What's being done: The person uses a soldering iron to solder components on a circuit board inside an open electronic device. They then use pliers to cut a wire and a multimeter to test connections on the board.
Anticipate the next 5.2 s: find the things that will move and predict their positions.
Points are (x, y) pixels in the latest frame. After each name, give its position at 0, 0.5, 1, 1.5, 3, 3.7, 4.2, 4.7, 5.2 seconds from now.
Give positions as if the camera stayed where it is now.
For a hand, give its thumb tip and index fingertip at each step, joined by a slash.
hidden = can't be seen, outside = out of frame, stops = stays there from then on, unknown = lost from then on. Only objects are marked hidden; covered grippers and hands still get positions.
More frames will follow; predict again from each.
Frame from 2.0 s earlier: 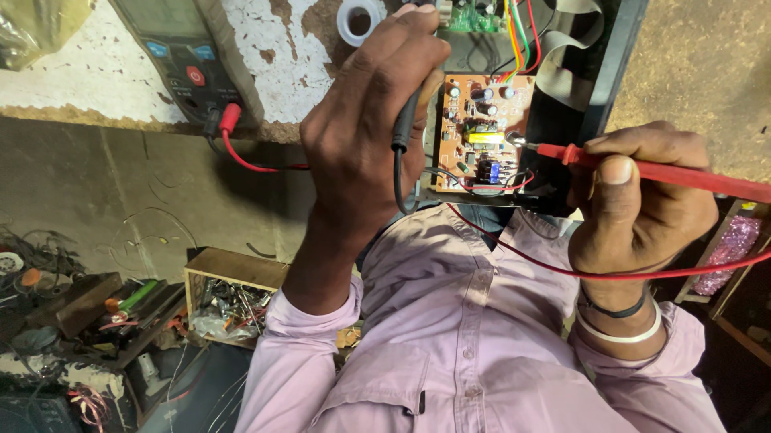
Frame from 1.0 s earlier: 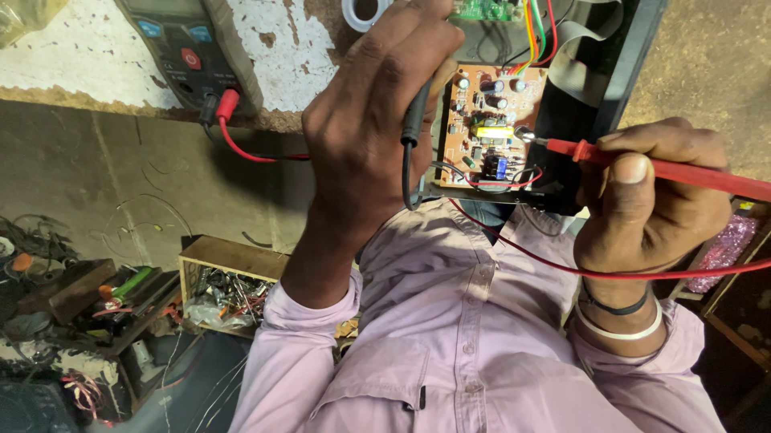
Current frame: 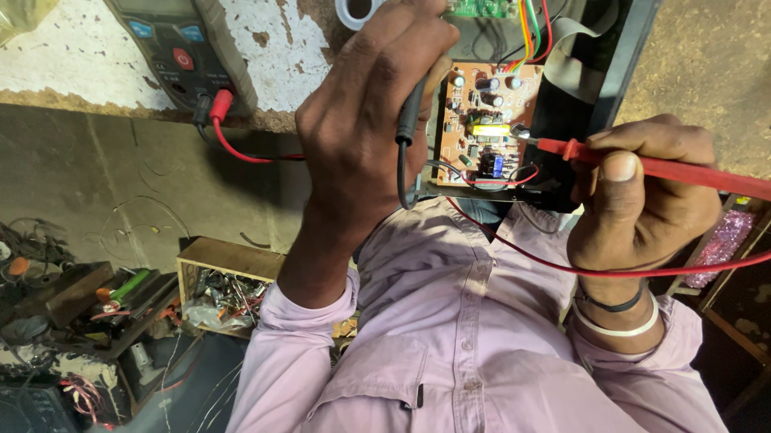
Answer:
red multimeter probe: (657, 167) (657, 164) (634, 158) (634, 159) (610, 161) (588, 158) (630, 150) (645, 150) (635, 148)
left hand: (436, 59)/(440, 25) (438, 58)/(438, 25) (435, 59)/(438, 25) (439, 58)/(439, 24) (442, 58)/(440, 25) (435, 59)/(438, 30) (432, 62)/(433, 32) (428, 61)/(437, 25) (422, 78)/(434, 33)
right hand: (627, 153)/(613, 147) (625, 149)/(611, 142) (597, 134)/(592, 127) (598, 140)/(593, 130) (573, 139)/(576, 128) (551, 142)/(557, 123) (594, 134)/(597, 121) (607, 127)/(601, 118) (599, 127)/(599, 121)

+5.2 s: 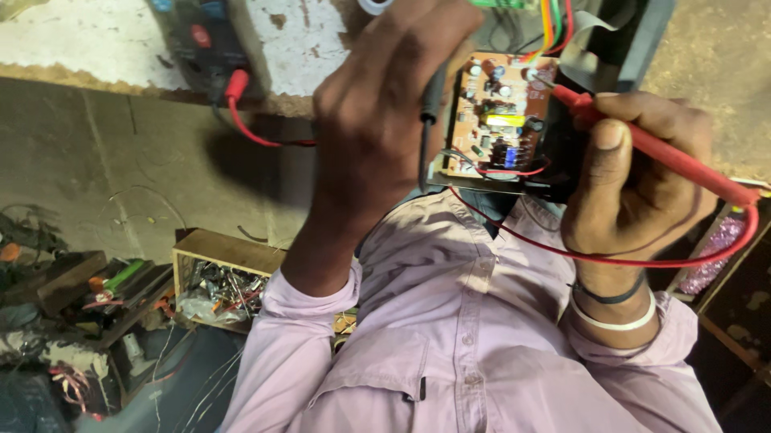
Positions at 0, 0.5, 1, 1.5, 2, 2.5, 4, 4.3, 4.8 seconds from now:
red multimeter probe: (648, 143) (640, 144) (639, 143) (645, 145) (656, 147) (629, 141) (627, 143) (658, 160) (542, 271)
black multimeter probe: (435, 79) (444, 83) (439, 82) (439, 79) (437, 81) hidden (459, 76) (440, 74) (432, 72)
left hand: (440, 68)/(458, 21) (418, 74)/(448, 26) (428, 69)/(447, 25) (431, 73)/(452, 24) (440, 73)/(451, 22) unknown
right hand: (614, 122)/(612, 116) (611, 136)/(606, 128) (608, 132)/(603, 122) (612, 131)/(604, 122) (631, 131)/(625, 115) (594, 122)/(593, 117) (596, 132)/(595, 123) (646, 161)/(644, 137) (521, 242)/(532, 231)

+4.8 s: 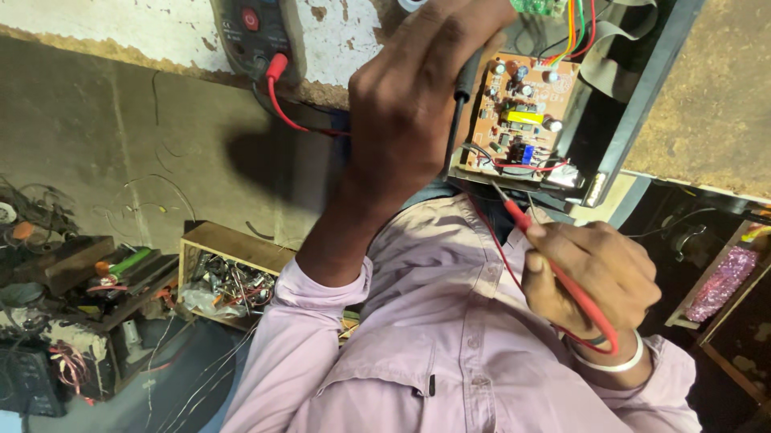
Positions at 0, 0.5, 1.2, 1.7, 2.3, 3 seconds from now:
red multimeter probe: (558, 269) (556, 239) (565, 229) (572, 225) (478, 256) (461, 226)
black multimeter probe: (471, 66) (470, 66) (470, 65) (475, 66) (490, 62) (509, 40)
left hand: (487, 52)/(491, 18) (485, 55)/(490, 18) (482, 61)/(491, 19) (486, 64)/(492, 22) (503, 61)/(517, 16) (531, 42)/(522, 17)
right hand: (539, 240)/(550, 231) (529, 214)/(555, 213) (527, 216)/(565, 204) (527, 215)/(568, 203) (468, 245)/(480, 228) (456, 248)/(462, 211)

